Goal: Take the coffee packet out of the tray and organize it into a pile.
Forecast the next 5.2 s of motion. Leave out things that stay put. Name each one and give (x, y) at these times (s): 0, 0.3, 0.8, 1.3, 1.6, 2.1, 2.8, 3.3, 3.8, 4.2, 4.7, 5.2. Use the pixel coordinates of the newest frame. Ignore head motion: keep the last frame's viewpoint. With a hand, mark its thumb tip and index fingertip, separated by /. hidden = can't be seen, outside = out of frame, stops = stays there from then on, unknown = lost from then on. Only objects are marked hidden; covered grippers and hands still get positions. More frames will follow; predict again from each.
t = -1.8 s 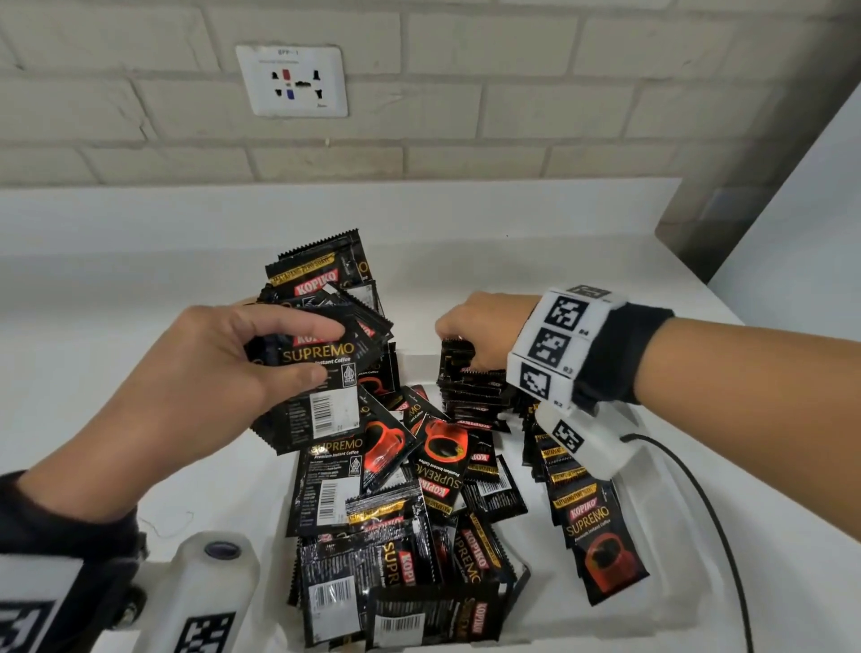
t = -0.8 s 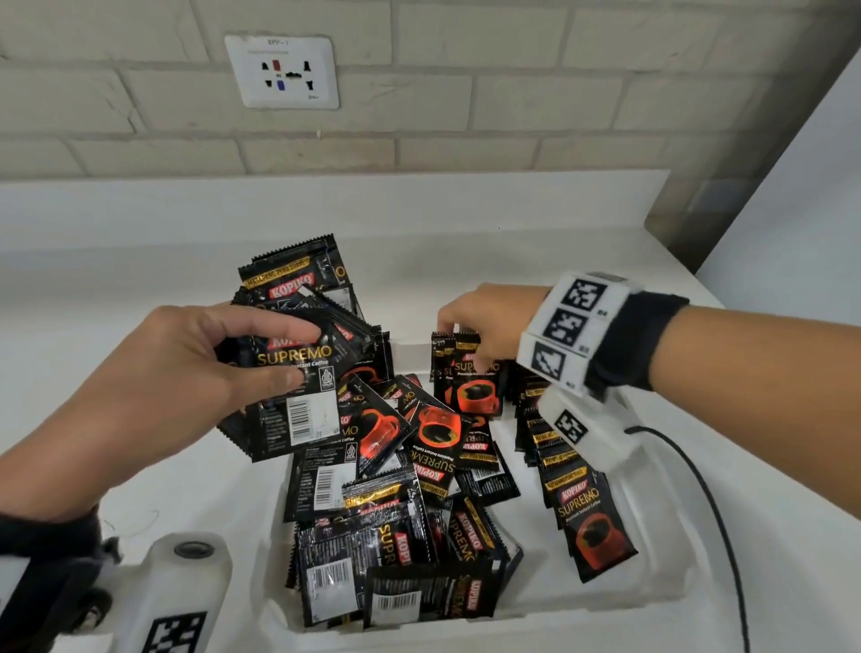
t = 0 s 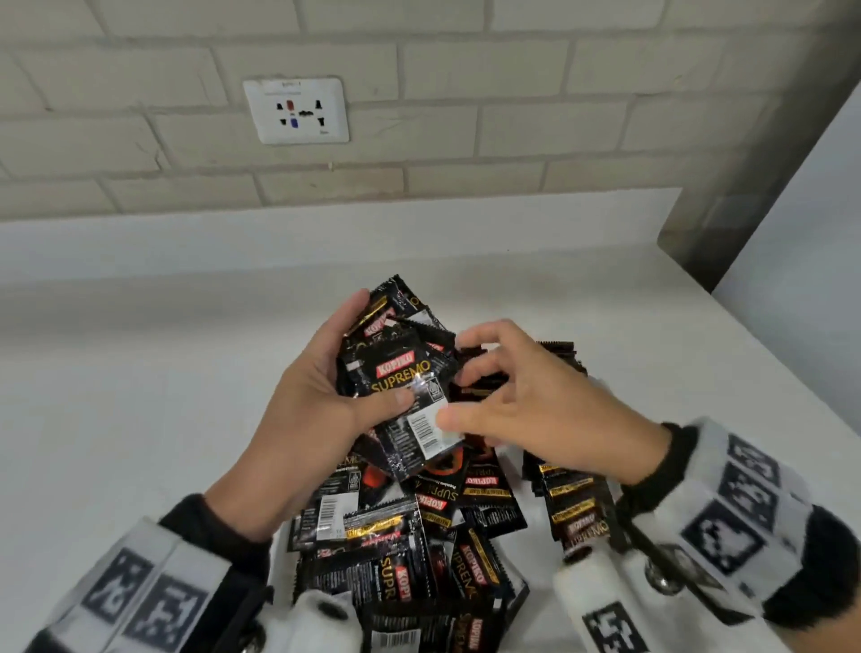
bunch of black coffee packets: (394, 370) (433, 369) (421, 384) (433, 383) (416, 374) (451, 355) (461, 402) (457, 385) (455, 390) (499, 525) (494, 510) (432, 346)
small stack of black coffee packets: (408, 401) (487, 392) (565, 407) (513, 433) (509, 446) (499, 405) (581, 368) (603, 379) (570, 428) (541, 411) (501, 376) (470, 367)
left hand: (418, 407)/(382, 287) (474, 402)/(410, 298) (431, 393)/(362, 312) (453, 393)/(382, 320) (420, 387)/(365, 318) (458, 398)/(502, 368) (466, 417)/(481, 400) (460, 406)/(468, 386) (463, 399)/(480, 411) (515, 483)/(528, 492) (483, 465)/(507, 484) (464, 389)/(497, 423)
right hand: (426, 416)/(442, 341) (482, 405)/(501, 353) (544, 433)/(527, 381) (473, 442)/(475, 412) (482, 461)/(487, 425) (491, 391)/(487, 363) (561, 369)/(552, 369) (609, 391)/(570, 382) (552, 457)/(544, 435) (527, 420)/(541, 416) (496, 373)/(497, 369) (443, 392)/(411, 308)

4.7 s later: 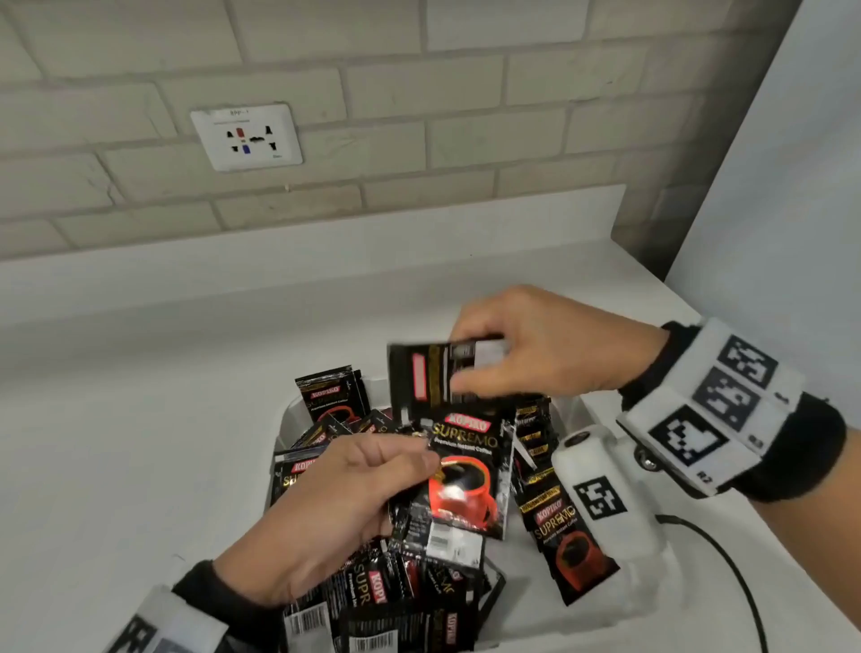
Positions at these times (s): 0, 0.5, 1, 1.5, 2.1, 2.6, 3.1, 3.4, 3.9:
bunch of black coffee packets: (451, 505) (380, 354) (392, 379) (326, 373) (276, 388) (316, 397) (372, 383) (393, 373) (399, 408)
small stack of black coffee packets: (451, 377) (417, 370) (433, 417) (402, 379) (438, 404) (435, 408) hidden hidden hidden
small stack of black coffee packets: hidden hidden hidden hidden (278, 413) (321, 418) (387, 406) (430, 409) (456, 441)
left hand: (438, 463)/(462, 479) (414, 392)/(446, 422) (426, 426)/(447, 432) (348, 394)/(357, 374) (279, 402)/(280, 371) (321, 420)/(327, 383) (397, 406)/(313, 299) (410, 394)/(381, 330) (394, 395)/(408, 417)
right hand: (445, 374)/(446, 371) (393, 397)/(356, 320) (491, 350)/(493, 300) (404, 356)/(388, 333) (451, 386)/(433, 394) (440, 394)/(421, 363) (411, 382)/(444, 367) (427, 411)/(448, 382) (444, 437)/(442, 432)

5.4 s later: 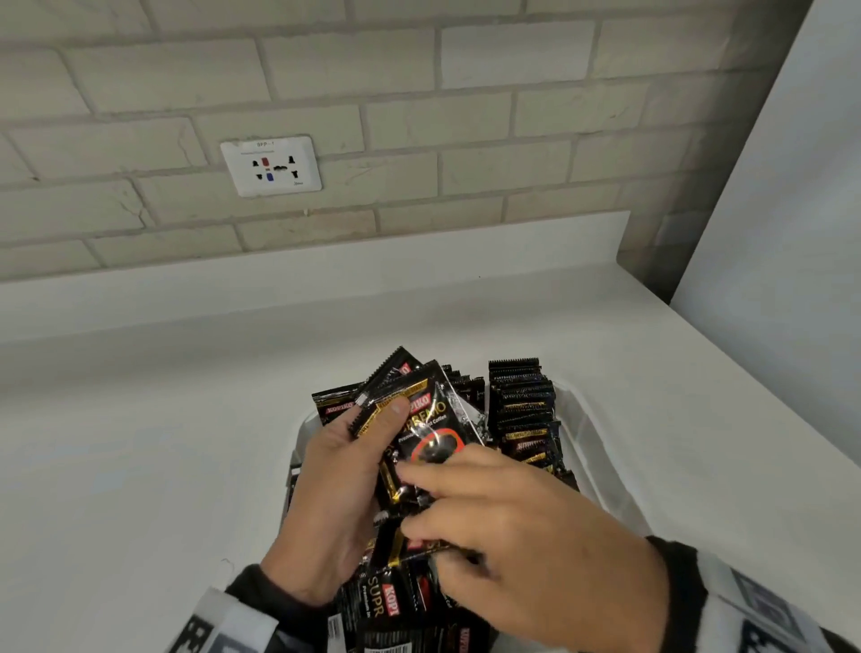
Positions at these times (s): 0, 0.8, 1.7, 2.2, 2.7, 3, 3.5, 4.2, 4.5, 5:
bunch of black coffee packets: (414, 428) (427, 413) (408, 438) (277, 387) (291, 389) (336, 420) (486, 516) (471, 483) (439, 473) (437, 425)
small stack of black coffee packets: (428, 434) (443, 420) (468, 462) (480, 425) (445, 359) (431, 329) (444, 368) (444, 379) stops
left hand: (412, 402)/(423, 405) (433, 400)/(458, 404) (426, 440)/(440, 430) (281, 395)/(284, 356) (276, 409)/(298, 357) (366, 407)/(362, 396) (493, 498)/(484, 515) (481, 458)/(478, 468) (453, 447)/(457, 448) (454, 416)/(440, 390)
right hand: (429, 538)/(409, 559) (419, 419)/(419, 349) (456, 436)/(455, 399) (469, 409)/(477, 395) (452, 346)/(462, 340) (432, 322)/(437, 311) (441, 367)/(441, 349) (455, 374)/(446, 370) (446, 354)/(440, 341) (436, 435)/(468, 390)

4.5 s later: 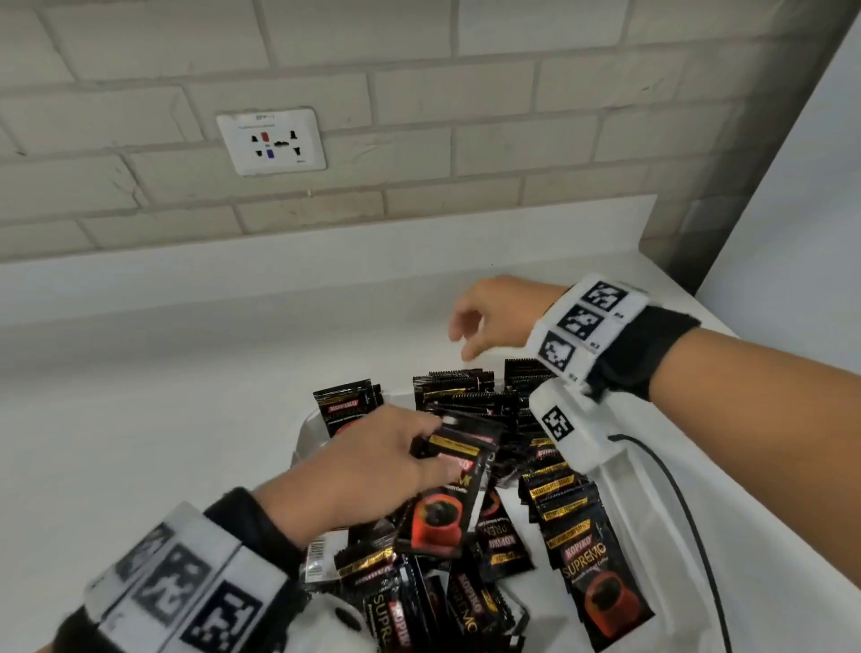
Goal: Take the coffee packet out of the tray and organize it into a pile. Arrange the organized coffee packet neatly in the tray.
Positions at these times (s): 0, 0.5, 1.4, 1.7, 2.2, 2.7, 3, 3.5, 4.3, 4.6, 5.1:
bunch of black coffee packets: (451, 487) (451, 442) (491, 486) (455, 484) (460, 478) (482, 497) (504, 470) (484, 478) (517, 284) (492, 305) (468, 361)
left hand: (467, 459)/(470, 460) (470, 431)/(453, 399) (461, 446)/(467, 421) (430, 422)/(466, 418) (440, 438)/(453, 399) (475, 458)/(489, 440) (487, 413)/(499, 410) (487, 451)/(465, 360) (523, 497)/(516, 348) (523, 469)/(494, 346) (484, 464)/(481, 417)
right hand: (458, 351)/(452, 337) (449, 452)/(485, 400) (509, 471)/(496, 459) (581, 409)/(556, 408) (504, 506)/(452, 491) (473, 476)/(506, 479) (498, 438)/(520, 446) (483, 414)/(481, 343) (526, 272)/(515, 246) (499, 288)/(484, 268) (462, 349)/(447, 329)

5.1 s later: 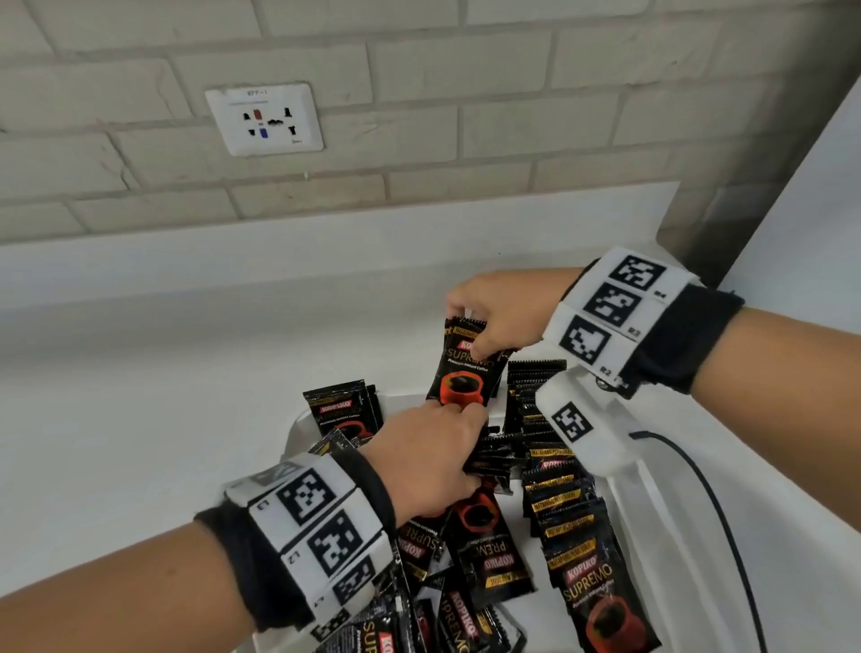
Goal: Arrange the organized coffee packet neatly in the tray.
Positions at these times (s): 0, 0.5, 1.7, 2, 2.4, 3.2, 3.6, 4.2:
bunch of black coffee packets: (468, 364) (448, 389) (454, 380) stops
handful of black coffee packets: (374, 633) (374, 633) (374, 633) (374, 633) (374, 633) (367, 644) (386, 638) (444, 648)
left hand: (483, 472)/(482, 421) (476, 470)/(482, 425) (499, 460)/(533, 337) (445, 459)/(456, 355) outside/(354, 600) outside/(354, 574) outside/(339, 567) outside/(319, 497)
right hand: (462, 350)/(447, 326) (445, 382)/(430, 360) outside outside outside/(443, 643) outside/(395, 533) (377, 636)/(410, 524) outside/(436, 527)

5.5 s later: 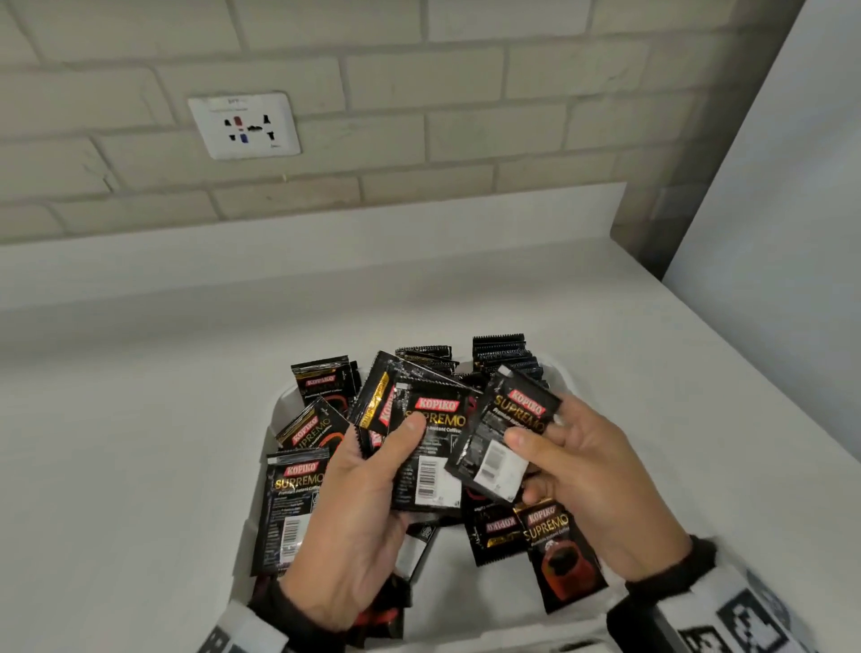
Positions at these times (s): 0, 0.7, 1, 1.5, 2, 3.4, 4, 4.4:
handful of black coffee packets: (420, 434) (407, 409) (375, 404) (430, 397) (383, 411) (353, 336) (260, 407) (371, 552)
few black coffee packets: (502, 435) (465, 462) (486, 451) (475, 404) (424, 426) (414, 371) (540, 479) (463, 427)
left hand: (427, 424)/(429, 396) (428, 409)/(431, 382) (370, 393)/(366, 363) (469, 414)/(470, 355) (403, 409)/(417, 385) (378, 336)/(372, 292) (258, 439)/(305, 375) (389, 551)/(433, 511)
right hand: (500, 437)/(503, 398) (448, 454)/(451, 421) (478, 452)/(469, 428) (450, 381)/(464, 393) (442, 386)/(409, 373) (398, 359)/(425, 279) (530, 482)/(533, 467) (473, 404)/(475, 409)

